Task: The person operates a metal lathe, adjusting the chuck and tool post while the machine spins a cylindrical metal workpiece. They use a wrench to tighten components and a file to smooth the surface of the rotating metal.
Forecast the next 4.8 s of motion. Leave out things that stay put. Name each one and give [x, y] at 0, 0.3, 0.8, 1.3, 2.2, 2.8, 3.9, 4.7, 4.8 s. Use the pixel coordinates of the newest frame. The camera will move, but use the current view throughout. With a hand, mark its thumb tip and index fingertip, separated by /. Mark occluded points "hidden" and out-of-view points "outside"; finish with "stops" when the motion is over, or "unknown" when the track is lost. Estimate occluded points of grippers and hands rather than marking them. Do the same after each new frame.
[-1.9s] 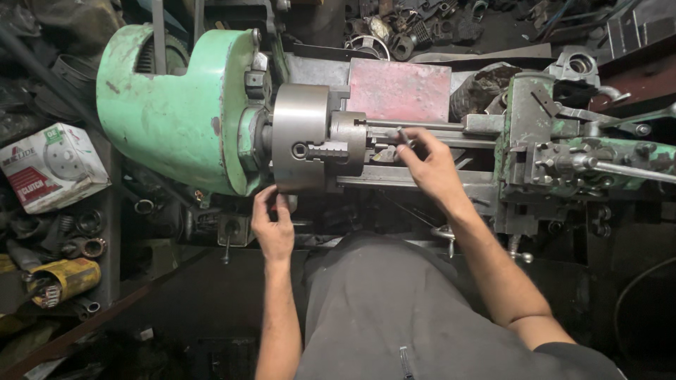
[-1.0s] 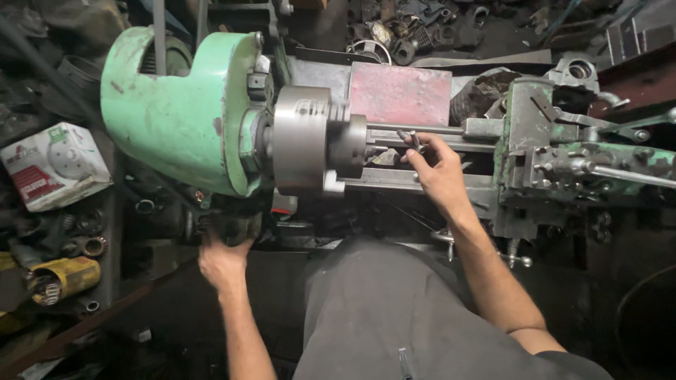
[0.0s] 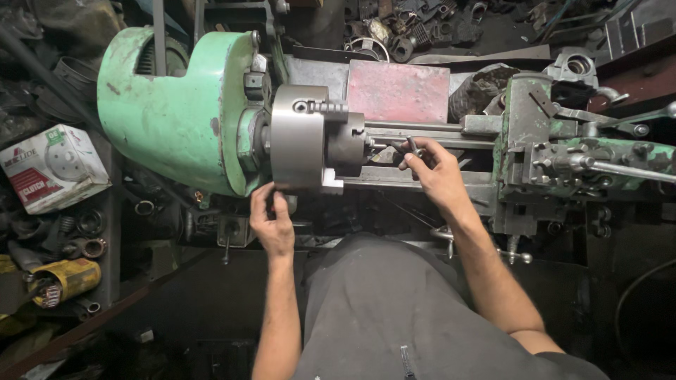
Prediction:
steel T-handle chuck key: [408, 149] [423, 125] [411, 138] [413, 141] [415, 150] [417, 154] [411, 138] [430, 142] [431, 142]
left hand: [279, 194]/[274, 183] [278, 204]/[273, 195] [257, 226]/[217, 215] [254, 231]/[213, 219] [280, 199]/[269, 182] [290, 96]/[265, 73] [255, 231]/[216, 217] [265, 204]/[260, 199] [262, 201]/[258, 196]
right hand: [407, 157]/[403, 147] [417, 132]/[416, 118] [405, 145]/[405, 133] [408, 150]/[405, 138] [410, 156]/[408, 145] [412, 160]/[410, 149] [408, 149]/[405, 136] [425, 150]/[426, 137] [426, 150]/[426, 137]

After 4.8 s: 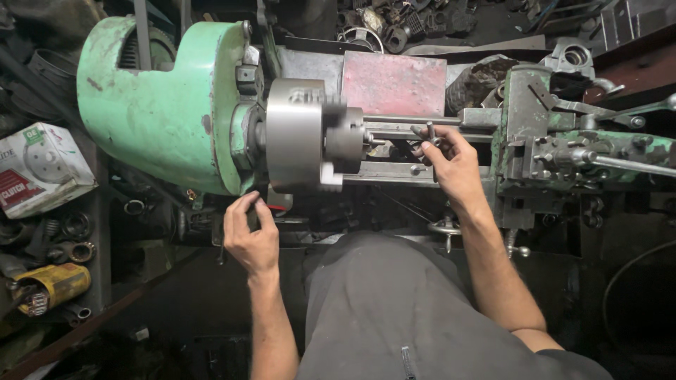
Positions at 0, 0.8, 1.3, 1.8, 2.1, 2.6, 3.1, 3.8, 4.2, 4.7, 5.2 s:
steel T-handle chuck key: [429, 136] [411, 134] [403, 135] [412, 135] [423, 134] [423, 139] [415, 140] [418, 131] [419, 135] stops
left hand: [257, 199]/[253, 195] [290, 191]/[273, 179] [252, 227]/[205, 214] [251, 231]/[211, 220] [260, 210]/[240, 201] [264, 195]/[260, 185] [282, 190]/[285, 181] [251, 218]/[207, 217] [248, 218]/[207, 212] [268, 197]/[263, 195] [270, 190]/[261, 182]
right hand: [424, 145]/[424, 131] [406, 144]/[405, 130] [400, 147]/[399, 132] [406, 147]/[408, 132] [418, 144]/[419, 129] [418, 148]/[420, 133] [411, 149]/[410, 135] [413, 141]/[414, 126] [413, 144]/[412, 130] stops

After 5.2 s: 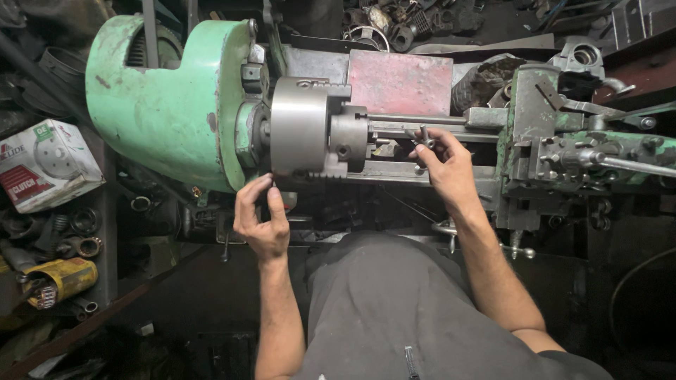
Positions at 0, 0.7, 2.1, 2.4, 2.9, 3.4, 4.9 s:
steel T-handle chuck key: [424, 138] [425, 139] [412, 130] [417, 129] [428, 133] [425, 141] [353, 183]
left hand: [274, 188]/[265, 180] [284, 100]/[273, 89] [256, 212]/[231, 206] [256, 218]/[210, 215] [251, 200]/[239, 200] [271, 194]/[268, 189] [317, 191]/[339, 182]
right hand: [418, 148]/[418, 135] [418, 148]/[419, 132] [409, 142]/[408, 130] [411, 140]/[411, 126] [424, 142]/[423, 128] [419, 149]/[419, 136] [446, 108]/[429, 62]

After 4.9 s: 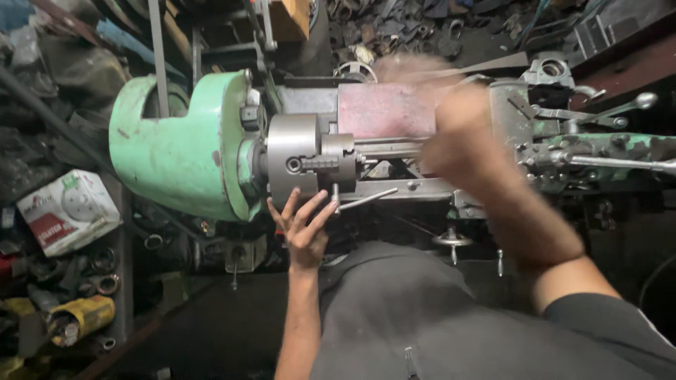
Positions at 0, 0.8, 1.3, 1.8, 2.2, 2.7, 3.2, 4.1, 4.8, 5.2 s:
steel T-handle chuck key: [349, 203] [345, 206] [347, 213] [382, 245] [376, 257] stops
small piece of emery paper: hidden hidden hidden hidden hidden hidden [374, 241] [375, 247] [379, 229] [394, 177]
left hand: [316, 214]/[336, 204] [320, 221]/[338, 205] [346, 230]/[351, 207] [381, 251]/[379, 240] [349, 236]/[345, 234] [328, 219]/[324, 219] [346, 261]/[332, 247] [377, 270]/[368, 245] [388, 247]/[379, 229] [259, 244]/[247, 242]
right hand: [423, 127]/[401, 90] [391, 149]/[417, 112] [377, 220]/[374, 207] [391, 246]/[387, 239] [391, 250]/[389, 236] [384, 247]/[381, 237] [386, 243]/[378, 243] [397, 245]/[384, 241] [384, 230]/[379, 220] [401, 180]/[394, 170]

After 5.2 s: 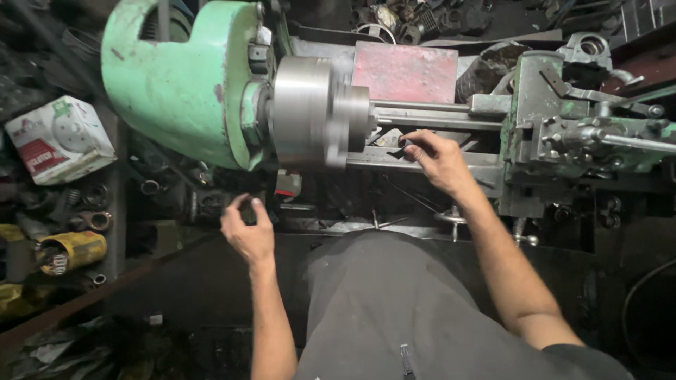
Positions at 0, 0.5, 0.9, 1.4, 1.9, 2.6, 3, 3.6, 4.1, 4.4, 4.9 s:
small piece of emery paper: [405, 145] [387, 125] [388, 127] [387, 126] [407, 126] [387, 125] [385, 125] [406, 129] [388, 126] [384, 131] [402, 128]
left hand: [257, 200]/[245, 196] [254, 190]/[227, 189] [260, 191]/[229, 191] [249, 193]/[225, 192] [248, 192]/[221, 193] [253, 192]/[226, 192] [250, 192]/[224, 194] [249, 192]/[220, 192] stops
right hand: [411, 148]/[405, 138] [391, 129]/[389, 119] [388, 132]/[386, 121] [389, 132]/[387, 119] [410, 132]/[405, 121] [389, 132]/[389, 121] [386, 130]/[386, 119] [407, 136]/[408, 124] [390, 133]/[391, 123] [386, 132]/[387, 123] [403, 133]/[403, 125]

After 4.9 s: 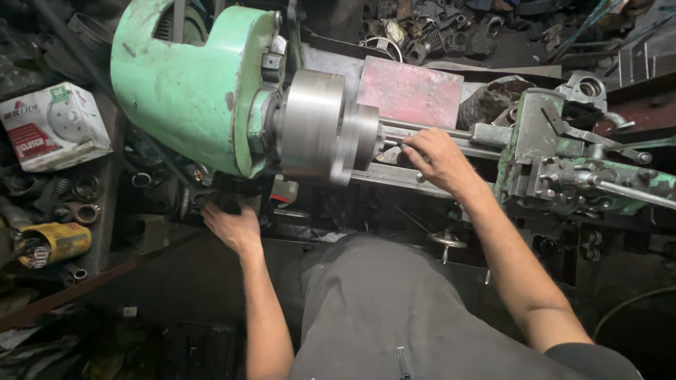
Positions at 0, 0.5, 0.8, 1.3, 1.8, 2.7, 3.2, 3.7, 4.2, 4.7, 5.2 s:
small piece of emery paper: [405, 148] [389, 148] [387, 145] [403, 149] [389, 144] [411, 152] [388, 141] [388, 142] [401, 150] [388, 143] [388, 143]
right hand: [405, 153]/[405, 145] [390, 150]/[391, 138] [389, 150]/[387, 138] [404, 154]/[405, 144] [390, 150]/[390, 139] [409, 161]/[411, 148] [390, 150]/[391, 141] [389, 151]/[390, 140] [403, 156]/[405, 149] [392, 151]/[392, 142] [390, 151]/[390, 143]

